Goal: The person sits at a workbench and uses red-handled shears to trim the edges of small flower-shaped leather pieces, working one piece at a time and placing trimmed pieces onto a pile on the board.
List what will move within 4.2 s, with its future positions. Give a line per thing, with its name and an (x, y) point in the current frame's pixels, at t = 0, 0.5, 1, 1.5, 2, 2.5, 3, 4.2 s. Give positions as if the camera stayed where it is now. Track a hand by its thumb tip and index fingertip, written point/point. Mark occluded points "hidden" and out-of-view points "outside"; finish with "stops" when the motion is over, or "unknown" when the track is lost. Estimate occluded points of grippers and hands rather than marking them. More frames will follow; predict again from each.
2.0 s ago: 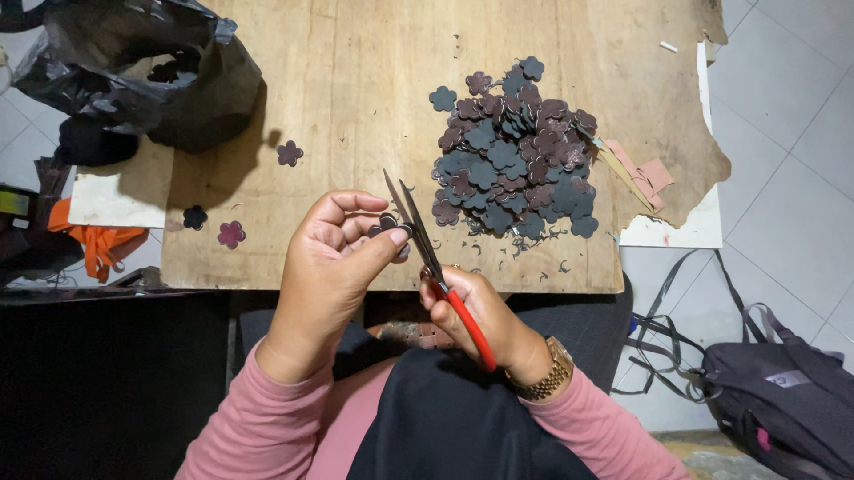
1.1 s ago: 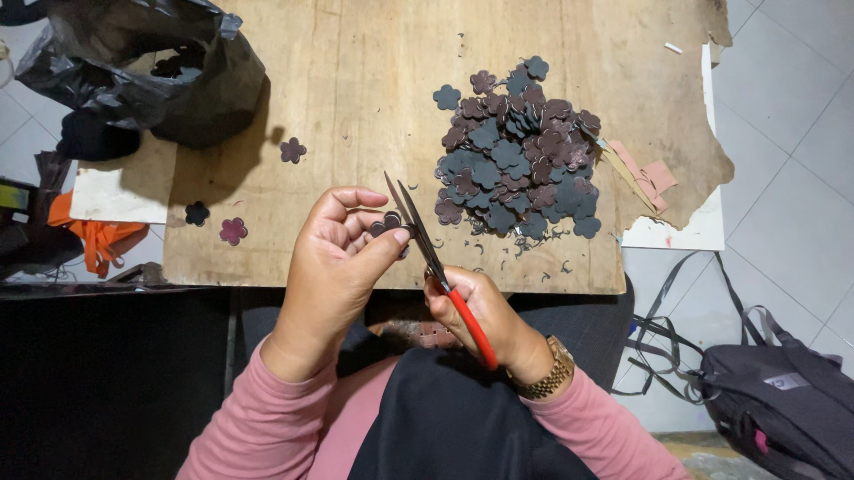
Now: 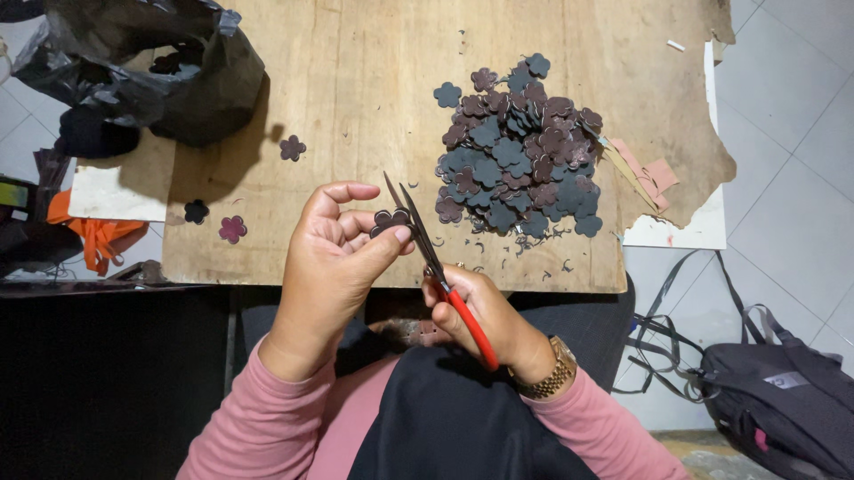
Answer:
red-handled shears: (435, 269) (438, 272) (439, 273) (439, 273) (440, 270) (440, 269) (439, 272) (453, 265)
brown leather flower piece: (392, 225) (398, 229) (401, 231) (400, 232) (404, 223) (401, 220) (403, 227) (390, 206)
left hand: (398, 232)/(376, 193) (403, 236)/(382, 193) (405, 236)/(384, 194) (407, 239)/(386, 196) (406, 236)/(388, 196) (405, 232)/(386, 191) (407, 236)/(390, 193) (383, 212)/(381, 202)
right hand: (437, 316)/(432, 306) (446, 319)/(430, 307) (442, 318)/(427, 300) (442, 315)/(431, 304) (445, 312)/(432, 302) (444, 311)/(434, 307) (446, 317)/(432, 307) (461, 310)/(431, 294)

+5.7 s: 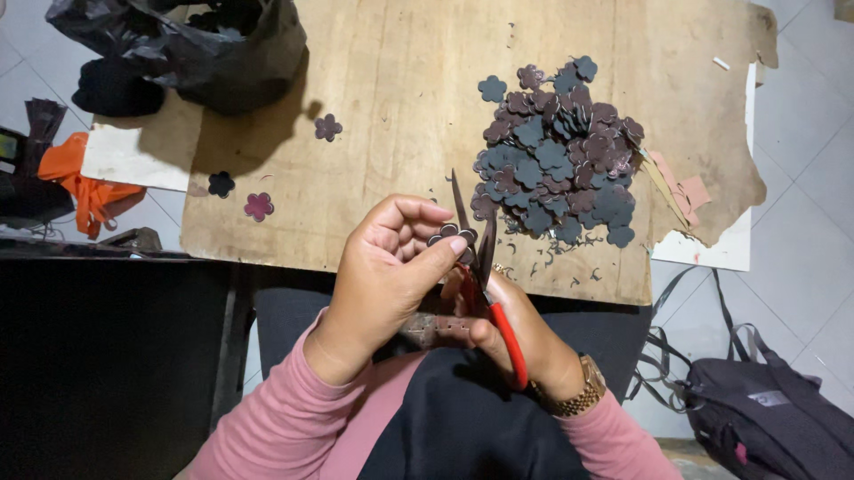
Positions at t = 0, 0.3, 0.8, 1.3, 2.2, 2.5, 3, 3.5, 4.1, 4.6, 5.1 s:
brown leather flower piece: (454, 240) (459, 246) (467, 258) (469, 256) (458, 246) (458, 246) (456, 243) (449, 243) (440, 239) (449, 247) (459, 253)
left hand: (456, 244)/(447, 218) (464, 252)/(456, 216) (458, 249)/(452, 241) (466, 251)/(457, 246) (458, 245)/(443, 207) (462, 244)/(444, 206) (462, 240)/(443, 206) (457, 243)/(440, 204) (449, 239)/(431, 196) (456, 244)/(437, 202) (457, 248)/(441, 209)
right hand: (480, 330)/(448, 287) (484, 327)/(452, 280) (490, 332)/(444, 297) (486, 328)/(453, 297) (486, 329)/(454, 298) (483, 322)/(453, 293) (482, 320)/(456, 299) (479, 317)/(460, 307) (473, 316)/(461, 311) (487, 329)/(449, 304) (491, 323)/(454, 306)

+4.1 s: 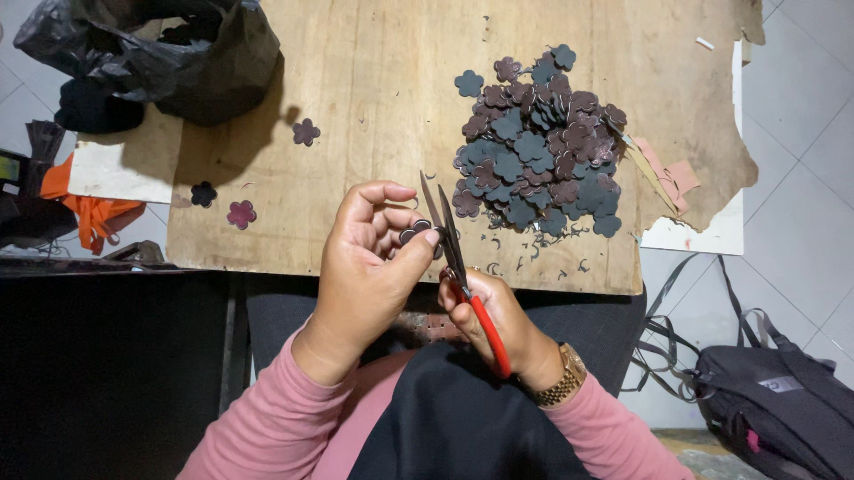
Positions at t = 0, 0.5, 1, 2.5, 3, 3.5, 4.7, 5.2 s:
red-handled shears: (459, 275) (461, 276) (463, 274) (455, 281) (460, 276) (479, 259) (510, 226) (518, 223)
brown leather flower piece: (422, 237) (433, 244) (444, 250) (414, 240) (410, 228) (403, 224) (445, 229) (319, 145)
left hand: (431, 237)/(411, 195) (437, 242)/(417, 201) (439, 246)/(422, 207) (422, 243)/(398, 194) (411, 235)/(387, 185) (374, 223)/(396, 174) (436, 216)/(446, 187) (331, 140)/(298, 117)
right hand: (458, 313)/(451, 309) (470, 325)/(438, 303) (473, 320)/(442, 305) (460, 322)/(450, 314) (461, 315)/(449, 310) (492, 290)/(455, 289) (527, 228)/(479, 249) (522, 226)/(485, 243)

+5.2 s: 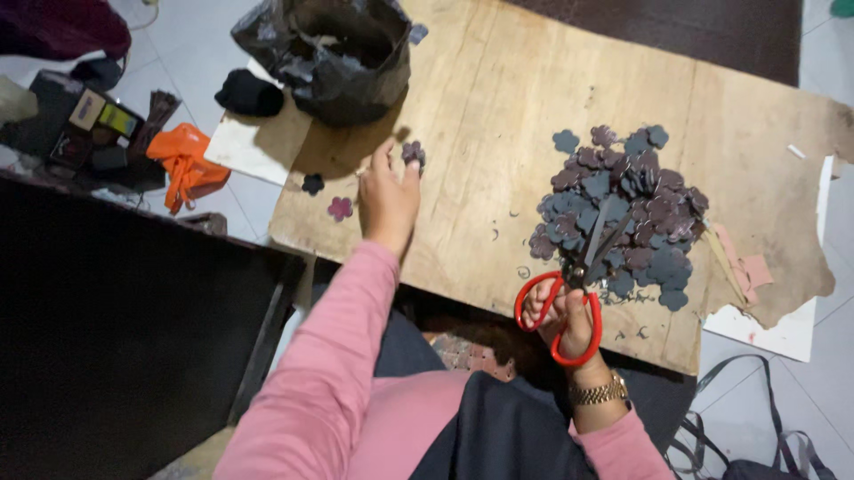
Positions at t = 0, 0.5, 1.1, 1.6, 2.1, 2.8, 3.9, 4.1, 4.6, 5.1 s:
red-handled shears: (576, 275) (676, 313) (697, 316) (691, 318) (675, 310) (661, 296) (676, 303) stops
left hand: (421, 160)/(398, 134) (509, 315)/(492, 217) (574, 267)/(575, 206) (558, 234)/(560, 213) (558, 226)/(544, 216) (558, 208)/(548, 201) (587, 214)/(579, 207) stops
right hand: (581, 279)/(538, 287) (681, 308)/(630, 292) (710, 301)/(662, 284) (691, 302)/(655, 287) (666, 285)/(641, 284) (651, 261)/(627, 269) (664, 259)/(643, 268) (658, 255)/(634, 269) (653, 251)/(642, 260) (660, 250)/(640, 260)

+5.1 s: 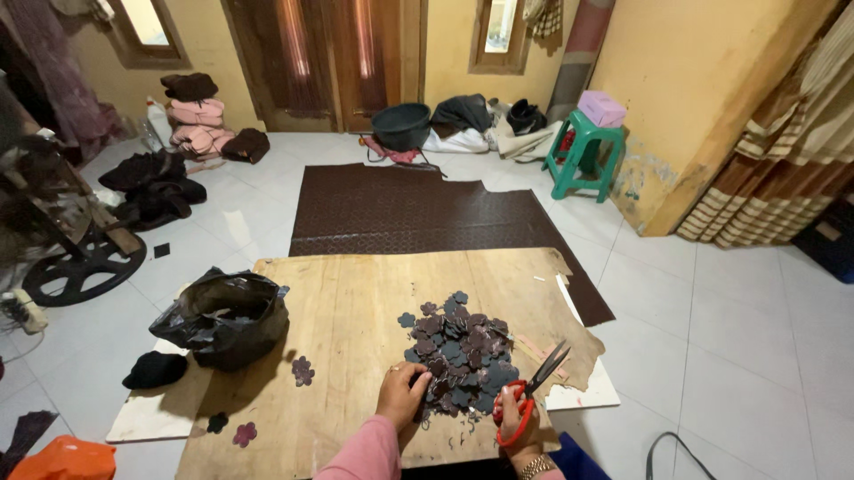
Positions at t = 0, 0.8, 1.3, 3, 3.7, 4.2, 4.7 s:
red-handled shears: (527, 391) (534, 391) (528, 394) hidden (407, 284) (385, 294) (385, 301)
brown leather flower piece: hidden (402, 374) (398, 375) hidden (388, 331) (383, 328) (378, 324)
left hand: (445, 353)/(439, 350) (411, 358)/(410, 357) (408, 357)/(411, 359) (411, 329)/(412, 337) (383, 333)/(382, 336) (393, 316)/(397, 316) (374, 332)/(376, 332)
right hand: (500, 358)/(494, 372) (500, 360)/(493, 377) (498, 363)/(498, 374) (484, 326)/(486, 329) (424, 301)/(431, 277) (408, 303)/(417, 286) (407, 314)/(413, 294)

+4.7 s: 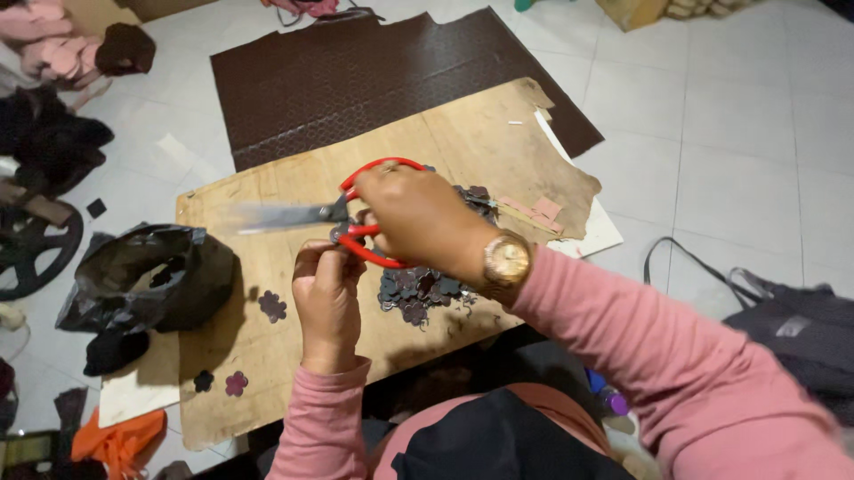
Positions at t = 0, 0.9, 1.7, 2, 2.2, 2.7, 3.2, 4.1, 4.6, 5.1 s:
red-handled shears: (334, 212) (480, 202) (466, 224) (440, 277) (429, 292) (428, 296) (425, 297) (424, 305) (424, 310) (424, 313)
brown leather flower piece: (340, 237) (395, 251) (384, 248) (389, 250) (390, 253) (395, 257) (392, 257) (391, 260) (390, 268) (389, 271)
left hand: (338, 247)/(341, 247) (401, 262)/(394, 254) (382, 258)/(382, 240) (384, 264)/(375, 236) (385, 264)/(372, 239) (393, 272)/(376, 247) (393, 272)/(374, 248) (389, 276)/(394, 276) (385, 284)/(388, 287) (384, 285)/(386, 290)
right hand: (366, 219)/(366, 193) (418, 246)/(426, 233) (431, 272)/(436, 263) (429, 327)/(417, 298) (424, 345)/(407, 315) (424, 341)/(406, 317) (429, 331)/(428, 334) (438, 340)/(420, 343) stops

